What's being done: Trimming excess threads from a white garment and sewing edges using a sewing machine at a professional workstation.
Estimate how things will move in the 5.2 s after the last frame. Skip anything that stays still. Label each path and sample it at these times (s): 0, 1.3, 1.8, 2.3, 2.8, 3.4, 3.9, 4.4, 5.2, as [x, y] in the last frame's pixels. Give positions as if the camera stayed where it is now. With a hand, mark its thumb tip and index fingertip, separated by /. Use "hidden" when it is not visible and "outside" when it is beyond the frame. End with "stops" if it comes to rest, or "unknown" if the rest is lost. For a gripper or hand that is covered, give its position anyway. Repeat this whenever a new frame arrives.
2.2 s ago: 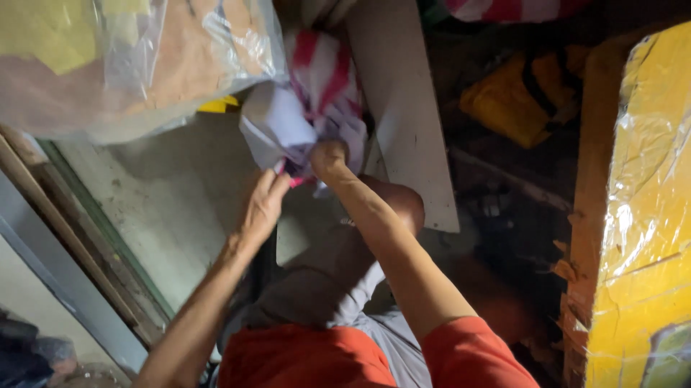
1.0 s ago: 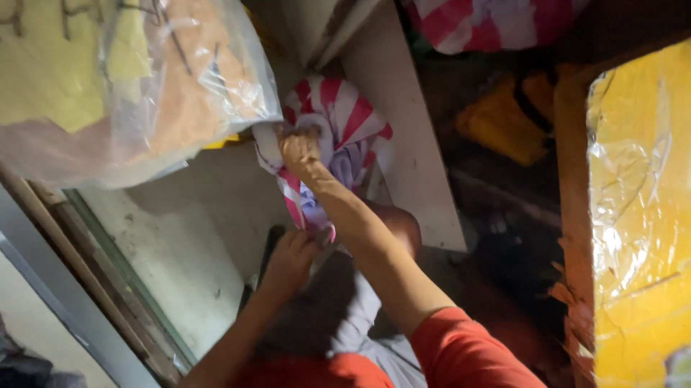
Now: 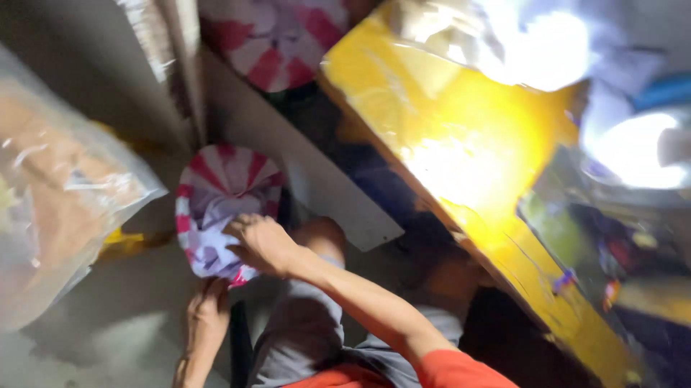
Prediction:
pink and white striped bag: [229, 205] [279, 231] stops
white garment: [221, 235] [254, 235] stops
white garment with blue label: hidden [530, 147] [531, 262] [493, 279] [379, 337] [455, 324] [520, 317] [590, 366] [466, 345]
left hand: [222, 298]/[231, 284] [471, 92]/[456, 70] [502, 147]/[510, 122] [446, 258]/[420, 255] [365, 282]/[325, 298] [499, 378]/[450, 289] [487, 283]/[451, 287] [587, 297]/[532, 299] [474, 315]/[465, 313]
right hand: [230, 257]/[226, 240] [556, 198]/[561, 175] [589, 302]/[574, 271] [500, 316]/[505, 296] [463, 334]/[464, 316] [530, 303]/[508, 314] outside/[648, 314] outside [576, 278]/[594, 293]

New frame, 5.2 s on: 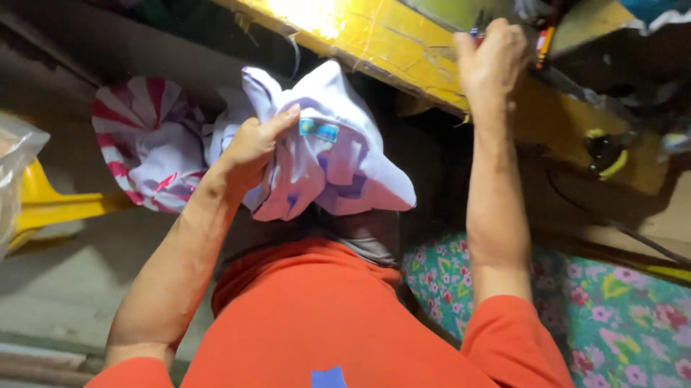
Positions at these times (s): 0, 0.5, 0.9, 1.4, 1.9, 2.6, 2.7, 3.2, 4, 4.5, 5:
white garment with blue label: [318, 145] [302, 136] [302, 134] [298, 137] stops
blue-handled thread snips: [477, 30] [395, 115] [335, 156] [324, 155] [322, 156] [321, 155] [320, 156] [320, 156] [325, 151] [313, 153] [314, 152]
left hand: [301, 108]/[312, 115] [315, 140]/[298, 122] [309, 159]/[292, 141] [299, 163]/[284, 144] [298, 164]/[283, 146] [300, 164]/[284, 146] [300, 163]/[283, 143] [305, 159]/[287, 137] [295, 170]/[275, 151] [292, 163]/[276, 147] [300, 148]/[283, 133]
right hand: [463, 33]/[488, 41] [404, 131]/[394, 122] [328, 162]/[329, 158] [317, 160]/[319, 157] [317, 161]/[318, 158] [317, 160]/[318, 158] [317, 159]/[317, 158] [316, 159]/[316, 158] [319, 155]/[321, 155] [307, 156]/[308, 155] [309, 156]/[310, 155]

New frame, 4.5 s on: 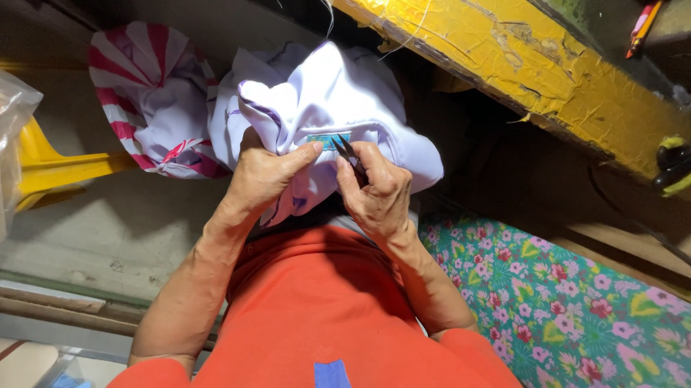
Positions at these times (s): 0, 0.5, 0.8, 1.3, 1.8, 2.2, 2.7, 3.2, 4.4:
left hand: [321, 158]/[303, 134] [333, 145]/[312, 122] [326, 144]/[307, 125] [328, 151]/[306, 130] [328, 148]/[302, 128] [328, 161]/[301, 131] [320, 155]/[299, 124] [324, 147]/[303, 116] [322, 150]/[306, 124]

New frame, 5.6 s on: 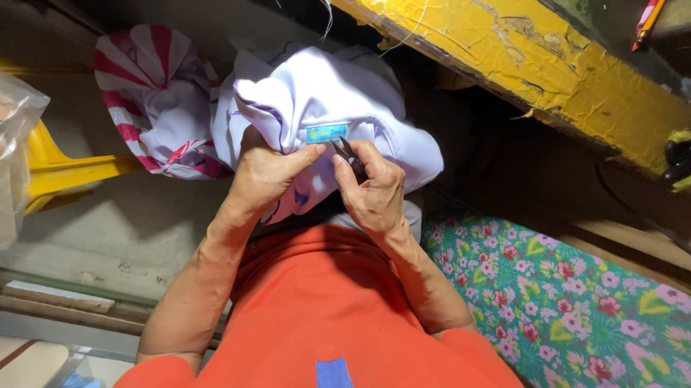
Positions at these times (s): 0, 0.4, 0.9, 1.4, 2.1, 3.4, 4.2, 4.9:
white garment with blue label: [324, 126] [324, 126] [336, 120] [324, 124] [340, 125] [344, 140] stops
blue-handled thread snips: [350, 157] [380, 157] [569, 53] [391, 177] [406, 144] outside outside outside
left hand: [324, 146]/[307, 117] [325, 147]/[306, 116] [337, 119]/[331, 69] [356, 136]/[338, 107] [344, 142]/[330, 108] outside outside outside
right hand: [339, 157]/[338, 154] [372, 147]/[370, 140] [563, 58]/[566, 43] [360, 141]/[363, 132] [367, 132]/[367, 136] outside outside outside

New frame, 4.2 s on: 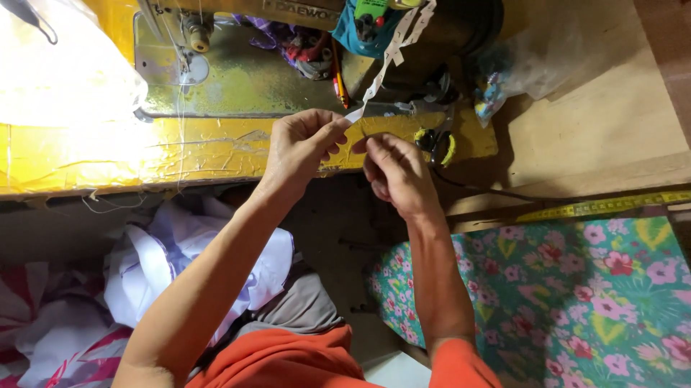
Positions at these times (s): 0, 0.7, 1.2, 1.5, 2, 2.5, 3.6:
blue-handled thread snips: [373, 151] [347, 136] [338, 136] [336, 135] [328, 129] [328, 117] [272, 133]
white label ribbon strip: [387, 65] [374, 65] [367, 69] [366, 66] [367, 69] [392, 35] [392, 35]
left hand: [346, 123]/[346, 129] [331, 121]/[333, 128] [324, 120]/[329, 128] [321, 122]/[325, 131] [322, 122]/[326, 131] [184, 111]/[177, 100] [152, 180]/[155, 178]
right hand: [372, 138]/[359, 151] [356, 133]/[343, 151] [343, 122]/[337, 152] [339, 120]/[338, 149] [335, 124]/[335, 151] [333, 133]/[339, 111] [153, 182]/[162, 181]

